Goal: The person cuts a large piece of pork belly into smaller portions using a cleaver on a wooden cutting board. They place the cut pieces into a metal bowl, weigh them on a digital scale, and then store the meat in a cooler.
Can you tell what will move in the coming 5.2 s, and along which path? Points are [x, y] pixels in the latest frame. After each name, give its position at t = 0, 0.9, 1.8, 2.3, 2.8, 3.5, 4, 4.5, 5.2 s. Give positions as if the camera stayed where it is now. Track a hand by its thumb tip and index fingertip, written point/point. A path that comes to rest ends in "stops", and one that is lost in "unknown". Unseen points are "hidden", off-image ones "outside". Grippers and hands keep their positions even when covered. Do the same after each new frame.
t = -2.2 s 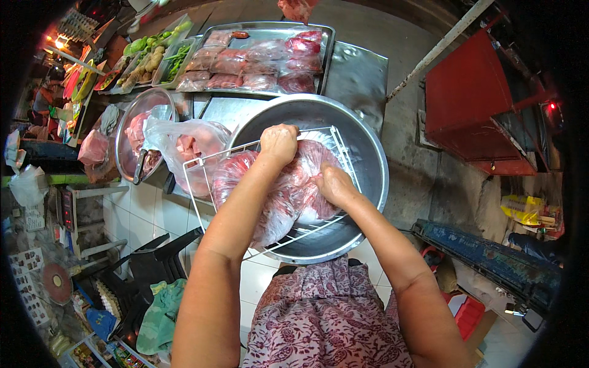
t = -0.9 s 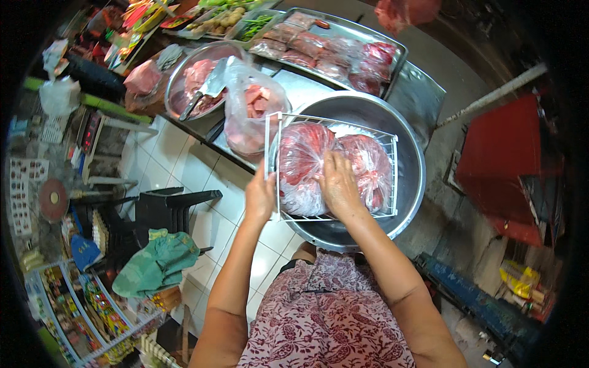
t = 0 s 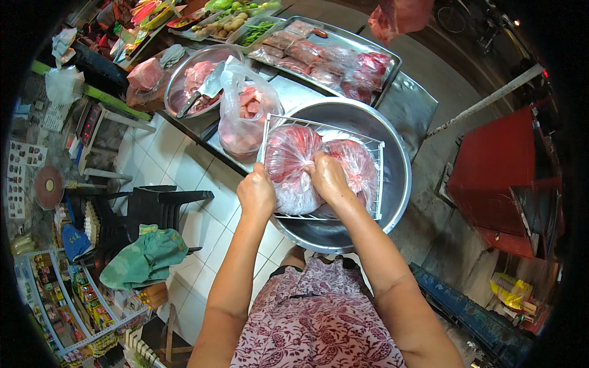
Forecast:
white wire basket: [320, 169] [319, 167] [308, 144] [303, 156] [302, 160] [316, 151] [367, 159] [392, 168] [380, 181]
bag of pink meat: [352, 170] [352, 176] [336, 171] hidden hidden hidden hidden hidden [347, 175]
bag of dark red meat: [294, 168] [297, 160] [301, 135] [301, 153] [302, 155] [319, 150] [364, 156] [396, 165] [405, 184]
left hand: [267, 170]/[262, 175] [258, 166]/[270, 174] [276, 130]/[269, 141] [294, 154]/[281, 137] [296, 159]/[288, 137] [299, 151]/[291, 135] [350, 158]/[339, 144] [370, 155]/[364, 152] [332, 168]/[331, 160]
right hand: [307, 166]/[316, 165] [271, 196]/[283, 176] [283, 168]/[298, 135] [316, 186]/[335, 156] [315, 185]/[323, 153] [324, 178]/[348, 151] [390, 194]/[396, 170] [427, 195]/[424, 180] [441, 197]/[433, 198]

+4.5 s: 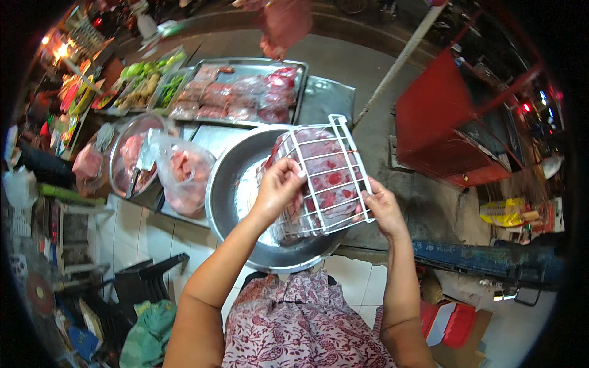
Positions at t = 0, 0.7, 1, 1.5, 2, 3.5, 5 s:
white wire basket: [320, 180] [321, 191] [320, 198] [313, 203] [306, 201] [302, 203] [298, 203]
bag of pink meat: hidden [287, 198] [286, 198] [281, 199] [276, 200] [275, 202] [269, 204]
bag of dark red meat: [322, 177] [345, 184] [345, 193] [337, 203] [331, 198] [329, 203] [325, 202]
left hand: [295, 178]/[289, 177] [273, 198]/[272, 190] [274, 200]/[268, 190] [264, 197]/[260, 188] [268, 204]/[250, 190] [275, 197]/[256, 159] [249, 191]/[246, 187]
right hand: [362, 190]/[355, 176] [383, 180]/[377, 183] [381, 194]/[374, 197] [372, 207]/[365, 209] [364, 201]/[359, 202] [340, 196]/[357, 170] [362, 198]/[354, 207]

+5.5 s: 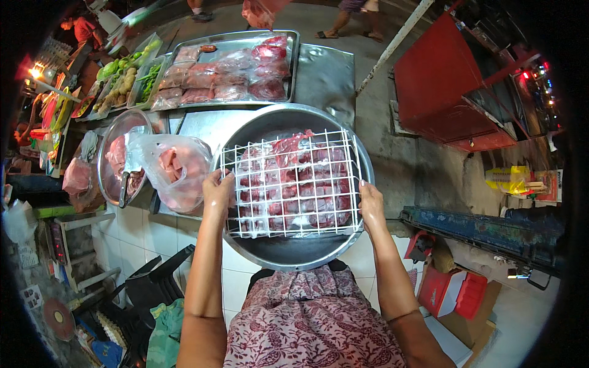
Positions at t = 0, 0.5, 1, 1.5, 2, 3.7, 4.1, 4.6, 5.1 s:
white wire basket: [292, 185] [297, 196] [307, 166] [302, 155] [352, 160] [331, 174] [335, 156] [334, 153] [341, 156]
bag of pink meat: [261, 189] [250, 196] [250, 196] [250, 196] [249, 197] [249, 196] [252, 189] [250, 191] [254, 192]
left hand: [232, 173]/[231, 172] [224, 186]/[219, 170] [221, 153]/[219, 138] [193, 149]/[187, 131] [247, 161]/[257, 156] [285, 204]/[299, 206] [266, 206]/[233, 181] [256, 204]/[215, 174] [244, 193]/[222, 180]
right hand: [361, 181]/[355, 188] [366, 184]/[358, 185] [392, 176]/[378, 173] [415, 160]/[395, 137] [456, 192]/[441, 134] [366, 251]/[358, 248] [392, 202]/[393, 204] [392, 197]/[389, 199] [288, 223]/[284, 205]

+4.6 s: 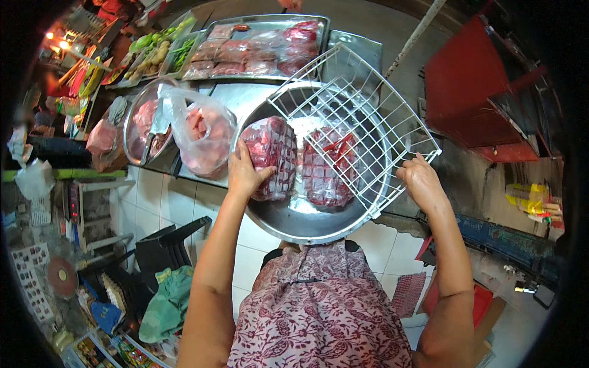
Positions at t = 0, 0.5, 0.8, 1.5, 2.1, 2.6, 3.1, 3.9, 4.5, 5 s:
bag of pink meat: [269, 158] [273, 161] [275, 163] [280, 172] [247, 187] [329, 185] [463, 274] [458, 333] [460, 309] [445, 278]
left hand: [273, 170]/[237, 137] [263, 159]/[244, 146] [245, 145]/[263, 149] [263, 160]/[259, 161] [221, 177]/[220, 176] [287, 243]/[288, 206] [470, 283]/[479, 276] [473, 333]/[474, 332] [465, 309]/[465, 308] [448, 278]/[447, 275]
right hand: [407, 177]/[403, 178] [300, 185]/[299, 169] [299, 152]/[300, 158] [296, 162]/[279, 163] [272, 172]/[248, 178] [363, 173]/[330, 151] [461, 279]/[464, 258] [449, 339]/[451, 329] [456, 318]/[455, 312] [447, 315]/[443, 311]

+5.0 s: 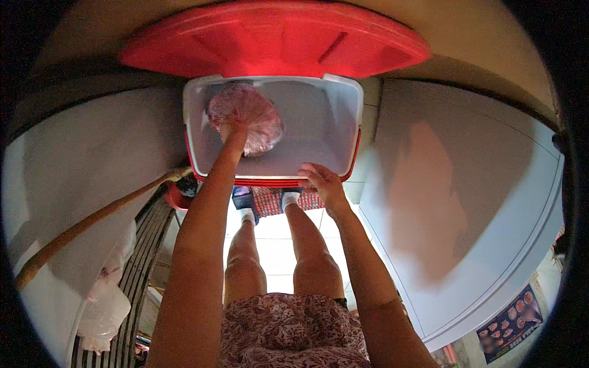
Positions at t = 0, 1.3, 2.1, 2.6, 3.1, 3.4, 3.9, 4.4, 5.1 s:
white wire basket: [155, 362] [155, 362] [155, 362] [155, 362] [155, 362] [155, 362] [144, 352] [140, 350] [149, 357]
bag of pink meat: [246, 120] [257, 111] stops
bag of dark red meat: [172, 358] [172, 358] [172, 358] [172, 358] [172, 358] [172, 358] [172, 355] [174, 353] outside
left hand: [242, 116]/[239, 114] [263, 185]/[251, 162] [192, 321]/[192, 317] [204, 363]/[202, 361] [194, 364]/[192, 363] [194, 362]/[192, 361] [169, 350]/[168, 348] [158, 346]/[159, 344] [176, 365]/[178, 364]
right hand: [307, 171]/[304, 167] [341, 164]/[306, 166] [338, 201]/[342, 194] [222, 281]/[216, 275] [165, 355]/[163, 351] [155, 362]/[157, 358] [131, 351]/[133, 349] [132, 348]/[134, 346] [143, 358]/[144, 354]

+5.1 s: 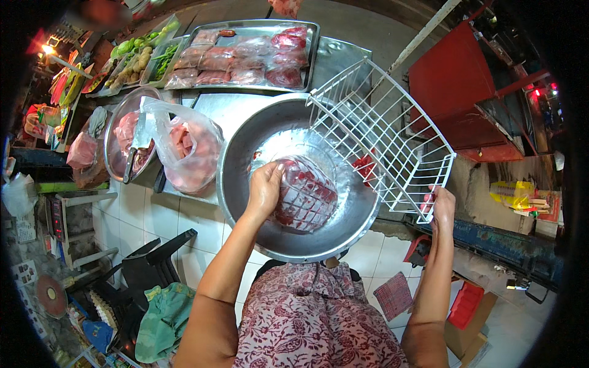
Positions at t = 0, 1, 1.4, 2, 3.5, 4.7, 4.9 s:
white wire basket: [382, 143] [347, 187] [318, 181] hidden hidden hidden hidden
bag of dark red meat: [302, 195] [239, 201] [213, 210] [378, 209] [451, 320] [437, 301] [436, 300]
left hand: [281, 165]/[282, 176] [213, 174]/[217, 190] [201, 164]/[211, 177] [476, 187]/[460, 206] [464, 315]/[464, 313] [437, 300]/[435, 299] [438, 297]/[436, 296]
right hand: [437, 188]/[430, 187] [415, 197]/[414, 188] [370, 196]/[386, 170] [377, 198]/[358, 182] [448, 333]/[448, 325] [437, 309]/[437, 308] [428, 308]/[427, 307]

